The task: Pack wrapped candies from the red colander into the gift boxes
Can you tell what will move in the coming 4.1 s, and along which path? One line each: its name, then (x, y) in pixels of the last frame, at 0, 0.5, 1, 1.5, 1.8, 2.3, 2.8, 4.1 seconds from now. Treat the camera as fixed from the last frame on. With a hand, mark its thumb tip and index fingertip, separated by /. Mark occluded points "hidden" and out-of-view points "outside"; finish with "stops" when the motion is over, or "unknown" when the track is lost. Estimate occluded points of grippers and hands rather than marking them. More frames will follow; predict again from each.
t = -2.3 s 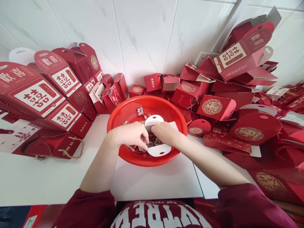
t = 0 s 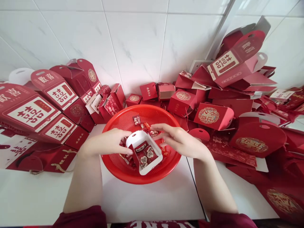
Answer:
red gift box with gold emblem: (145, 152) (149, 155) (154, 159) hidden outside (10, 171) (11, 172) (19, 166)
left hand: (133, 153)/(134, 147) (142, 149)/(147, 138) (154, 167)/(148, 140) (56, 164)/(43, 134) outside (23, 161)/(9, 151) (16, 158)/(9, 152) (20, 155)/(8, 149)
right hand: (163, 139)/(150, 128) (155, 151)/(148, 142) (161, 151)/(152, 142) (186, 148)/(179, 139) (185, 142)/(181, 133) (175, 143)/(173, 135) (175, 140)/(173, 135) unknown

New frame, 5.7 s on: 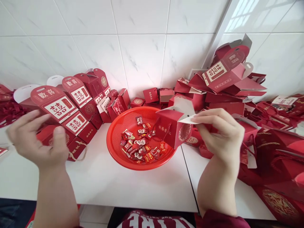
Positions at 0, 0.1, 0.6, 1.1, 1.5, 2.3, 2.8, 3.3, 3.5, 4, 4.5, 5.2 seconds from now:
red gift box with gold emblem: (174, 127) (168, 129) (154, 121) (144, 117) (146, 117) (149, 117) (152, 120) (150, 115) (151, 117) (147, 127) (148, 133) (129, 117)
right hand: (199, 120)/(191, 123) (187, 124)/(178, 125) (164, 129)/(158, 126) (156, 129)/(150, 122) (157, 123)/(155, 122) (155, 121)/(163, 125) (162, 122)/(164, 133) (162, 121)/(168, 133) (162, 122)/(164, 134) (157, 122)/(157, 123) (158, 121)/(155, 117) (151, 160)/(153, 163)

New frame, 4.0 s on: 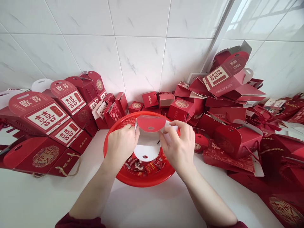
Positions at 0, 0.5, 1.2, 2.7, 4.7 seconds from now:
red gift box with gold emblem: (150, 136) (152, 143) (129, 125) (124, 111) (139, 134)
left hand: (137, 128)/(131, 139) (145, 131)/(136, 140) (115, 120)/(117, 112) (109, 118)/(114, 105) (125, 130)/(135, 127)
right hand: (163, 132)/(163, 133) (164, 131)/(160, 126) (157, 175)/(159, 177) (137, 152)/(127, 146) (164, 140)/(156, 134)

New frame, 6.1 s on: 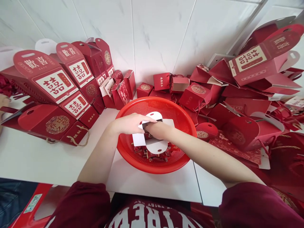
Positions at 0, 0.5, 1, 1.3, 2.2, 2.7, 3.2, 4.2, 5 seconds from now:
red gift box with gold emblem: (153, 133) (152, 129) (133, 103) (136, 108) (154, 126) (153, 131) (151, 129) (147, 124) (145, 122)
dark red wrapped candy: hidden hidden (138, 111) (140, 117) (151, 129) (151, 132) (148, 129) (143, 121) (140, 120)
dark red wrapped candy: hidden hidden hidden hidden (172, 123) (161, 121) (156, 124) (147, 128) (144, 126)
left hand: (144, 132)/(158, 122) (144, 121)/(154, 118) (125, 104)/(124, 95) (127, 110)/(129, 98) (143, 121)/(153, 115) (143, 123)/(153, 122) (142, 120)/(152, 118) (139, 115)/(149, 114) unknown

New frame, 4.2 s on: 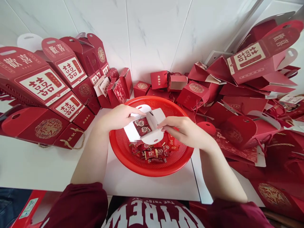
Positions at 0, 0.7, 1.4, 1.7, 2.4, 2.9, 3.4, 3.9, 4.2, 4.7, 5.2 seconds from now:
red gift box with gold emblem: (145, 125) (143, 123) (141, 121) (139, 127) (148, 116) (151, 115) (149, 116) (150, 116) (149, 115) (146, 120) (151, 113)
dark red wrapped candy: (141, 123) (137, 121) (134, 119) (134, 127) hidden hidden hidden hidden hidden (142, 120) (150, 108)
dark red wrapped candy: (145, 130) (142, 127) (139, 125) (138, 133) hidden hidden hidden hidden hidden (145, 127) (152, 116)
red candy with round white label: hidden hidden hidden hidden (168, 116) (158, 122) (159, 118) (160, 118) (160, 120) (163, 120) (166, 120)
right hand: (166, 127)/(157, 130) (169, 139)/(166, 141) (165, 139)/(155, 140) (161, 139)/(154, 140) (168, 117)/(172, 115) (164, 118)/(166, 121) (165, 113)/(166, 121) (157, 127)/(160, 130) (159, 125)/(157, 112) (168, 122)/(162, 118) (172, 124)/(169, 121)

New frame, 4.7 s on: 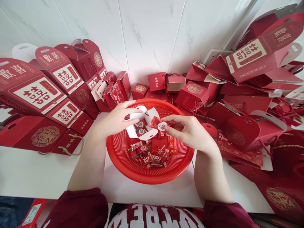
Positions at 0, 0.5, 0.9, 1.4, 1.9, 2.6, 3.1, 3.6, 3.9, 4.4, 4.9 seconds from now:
red gift box with gold emblem: (143, 125) (148, 118) (153, 108) (163, 132) (151, 141) (150, 137) (151, 137) (152, 137) (151, 142) (154, 137) (155, 133)
dark red wrapped candy: (140, 125) (147, 112) (151, 103) (161, 127) (145, 137) hidden hidden hidden (143, 141) (147, 140) hidden
dark red wrapped candy: (142, 132) (149, 121) (155, 110) (170, 128) (154, 136) hidden hidden hidden (152, 140) (154, 138) hidden
red candy with round white label: (160, 125) (163, 126) (178, 111) (164, 118) (156, 124) hidden hidden hidden (147, 133) (148, 132) hidden
left hand: (140, 120)/(144, 114) (138, 118)/(143, 110) (143, 118)/(144, 100) (147, 132)/(149, 130) (144, 127)/(136, 132) (139, 125)/(135, 130) (142, 124)/(135, 131) (142, 125)/(135, 131) (142, 127)/(138, 132) (138, 124)/(147, 123) (138, 129)/(148, 125)
right hand: (164, 127)/(159, 123) (169, 130)/(166, 126) (180, 118)/(182, 113) (171, 119)/(167, 115) (163, 126)/(158, 122) (150, 128)/(147, 130) (152, 134)/(151, 138) (155, 136)/(148, 139) (174, 131)/(168, 133) (176, 152)/(174, 156) (167, 146)/(160, 139)

